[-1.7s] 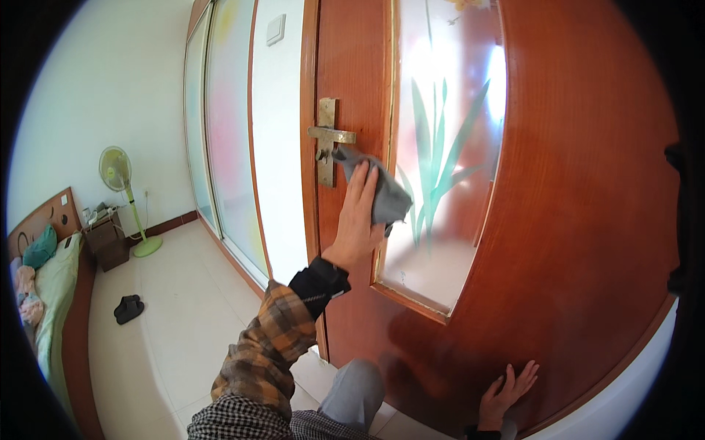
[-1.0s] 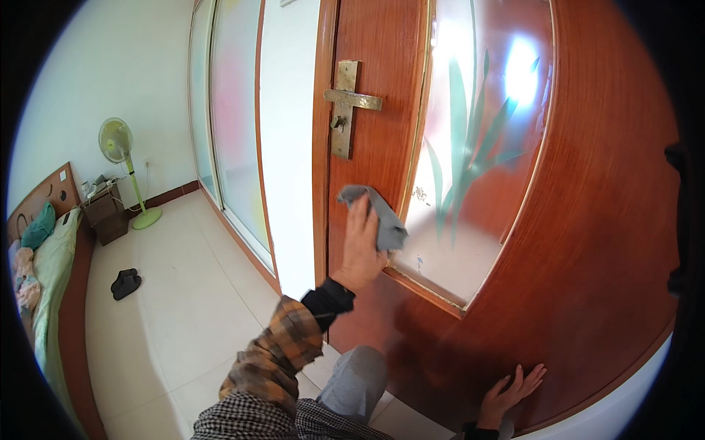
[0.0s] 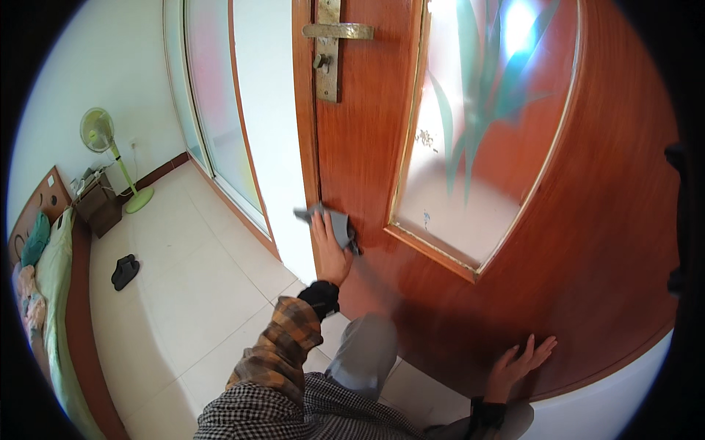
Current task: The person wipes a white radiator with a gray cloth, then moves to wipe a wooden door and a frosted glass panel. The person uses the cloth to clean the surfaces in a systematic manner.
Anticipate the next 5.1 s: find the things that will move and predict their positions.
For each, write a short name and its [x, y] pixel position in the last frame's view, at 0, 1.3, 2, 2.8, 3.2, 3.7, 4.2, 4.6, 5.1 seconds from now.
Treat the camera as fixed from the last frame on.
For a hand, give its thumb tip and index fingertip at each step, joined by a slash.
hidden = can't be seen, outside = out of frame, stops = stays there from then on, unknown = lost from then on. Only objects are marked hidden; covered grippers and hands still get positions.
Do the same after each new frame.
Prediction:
gray cloth: [334, 227] [417, 309] [464, 326] [548, 275] [569, 328] [595, 336] [610, 348] hidden [571, 361]
left hand: [339, 244]/[328, 215] [432, 318]/[426, 300] [458, 328]/[467, 318] [524, 309]/[556, 284] [542, 338]/[577, 333] [569, 344]/[598, 344] [593, 352]/[614, 351] unknown
right hand: [523, 349]/[534, 335] [519, 361]/[531, 347] [526, 370]/[531, 360] [541, 381]/[553, 373] [542, 384]/[552, 378] stops

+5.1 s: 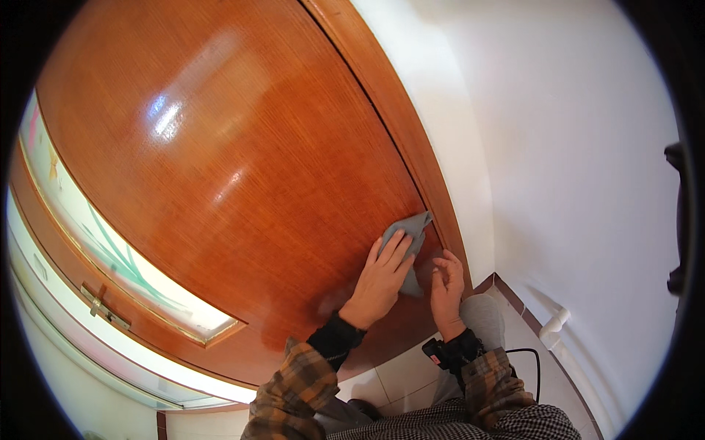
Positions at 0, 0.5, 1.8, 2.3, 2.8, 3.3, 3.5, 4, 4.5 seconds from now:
gray cloth: [407, 244] [351, 306] [434, 267] [426, 289] [420, 294] [383, 317] [369, 320] [316, 326] [340, 319]
left hand: [391, 278]/[412, 255] [345, 335]/[348, 306] [366, 360]/[359, 351] [369, 361]/[365, 354] [371, 361]/[367, 355] [376, 360]/[360, 334] [366, 346]/[357, 321] [318, 350]/[301, 335] [347, 338]/[326, 326]
right hand: [437, 270]/[436, 261] [407, 285]/[403, 273] [430, 274]/[445, 254] [420, 295]/[433, 277] [410, 302]/[422, 285] [373, 323]/[386, 307] [373, 323]/[375, 312] [360, 330]/[350, 324] [405, 309]/[397, 307]

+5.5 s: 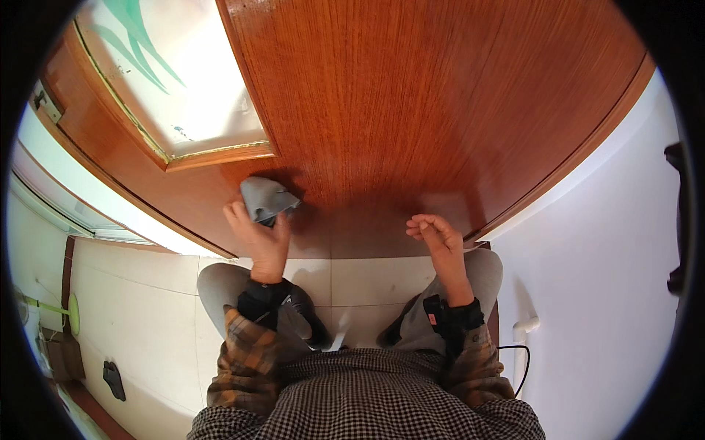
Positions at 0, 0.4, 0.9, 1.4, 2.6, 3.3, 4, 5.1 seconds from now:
gray cloth: [267, 199] [219, 209] [318, 182] [211, 186] [178, 203] [215, 203] [214, 206] [285, 217]
left hand: [279, 210]/[252, 189] [236, 211]/[214, 203] [324, 209]/[302, 183] [237, 202]/[202, 185] [190, 213]/[172, 196] [231, 209]/[213, 206] [231, 211]/[213, 208] [303, 232]/[279, 222]
right hand: [421, 224]/[413, 221] [415, 261]/[408, 255] [390, 295]/[383, 290] [384, 293]/[378, 289] [385, 289]/[382, 282] [434, 432]/[444, 402] [428, 424]/[433, 402] [398, 395]/[400, 383]

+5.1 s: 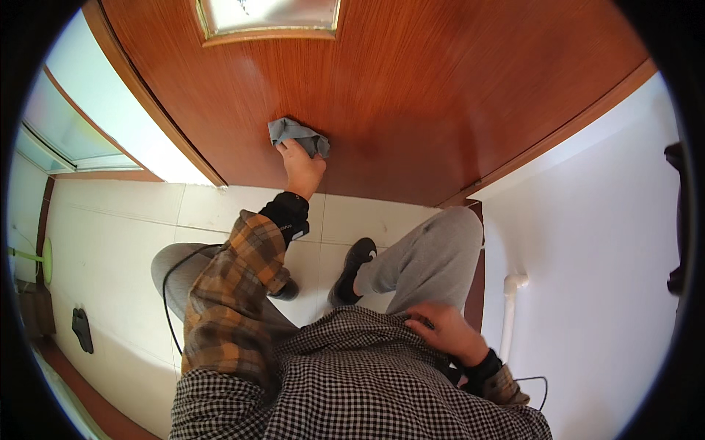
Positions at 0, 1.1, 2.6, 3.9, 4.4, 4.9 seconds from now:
gray cloth: [298, 135] [262, 120] [149, 101] [294, 151] [332, 125] [375, 130]
left hand: [314, 154]/[291, 140] [271, 139]/[255, 113] [167, 121]/[138, 106] [305, 163]/[279, 145] [325, 170]/[325, 120] [301, 208]/[288, 176]
right hand: [407, 324]/[409, 312] [364, 155]/[366, 148] [340, 183]/[341, 172] [354, 186]/[356, 178] [334, 180]/[337, 155] [380, 155]/[396, 130]

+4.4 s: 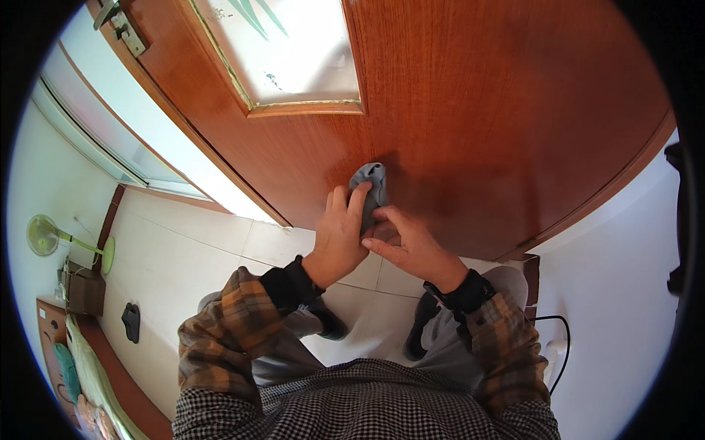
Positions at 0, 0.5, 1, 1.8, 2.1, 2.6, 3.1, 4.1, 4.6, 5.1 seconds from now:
gray cloth: [370, 189] [410, 195] [367, 215] [458, 206] [453, 224] [478, 239] [491, 240] [490, 257] [408, 241] [388, 232]
left hand: [365, 231]/[362, 185] [337, 266]/[327, 237] [304, 228]/[300, 218] [308, 230]/[305, 219] [319, 227]/[316, 218] [325, 226]/[324, 217] [318, 229]/[316, 219] [253, 277]/[249, 263] [251, 257]/[247, 247] [247, 241]/[249, 229]
right hand: [367, 245]/[373, 219] [416, 221]/[431, 196] [378, 228]/[378, 215] [461, 226]/[471, 211] [459, 236]/[466, 223] [474, 245]/[486, 238] [482, 239]/[496, 239] [484, 254]/[496, 252] [395, 244]/[415, 237] [377, 235]/[395, 226]

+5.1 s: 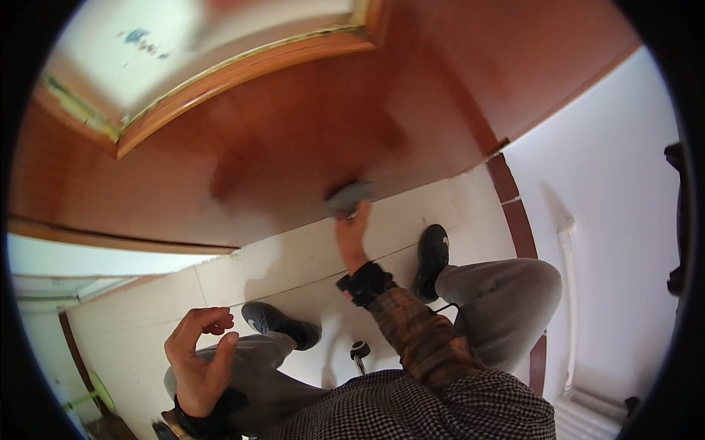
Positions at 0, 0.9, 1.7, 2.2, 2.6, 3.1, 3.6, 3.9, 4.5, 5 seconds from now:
gray cloth: [349, 199] [407, 183] [328, 211] [340, 198] [233, 230] [311, 205] [323, 208] [312, 221] [336, 220] [330, 223]
left hand: [234, 335]/[223, 317] [244, 338]/[240, 320] [273, 365]/[262, 341] [131, 332]/[134, 316] [130, 340]/[137, 327] [107, 325]/[116, 313] [238, 438]/[195, 413] outside/[248, 422] outside/[243, 432] outside/[272, 437]
right hand: [339, 208]/[353, 189] [391, 187]/[409, 181] [320, 208]/[344, 205] [332, 194]/[344, 188] [231, 226]/[248, 213] [307, 205]/[319, 187] [338, 201]/[334, 186] [329, 213]/[321, 199] [349, 213]/[344, 197] [344, 214]/[339, 202]

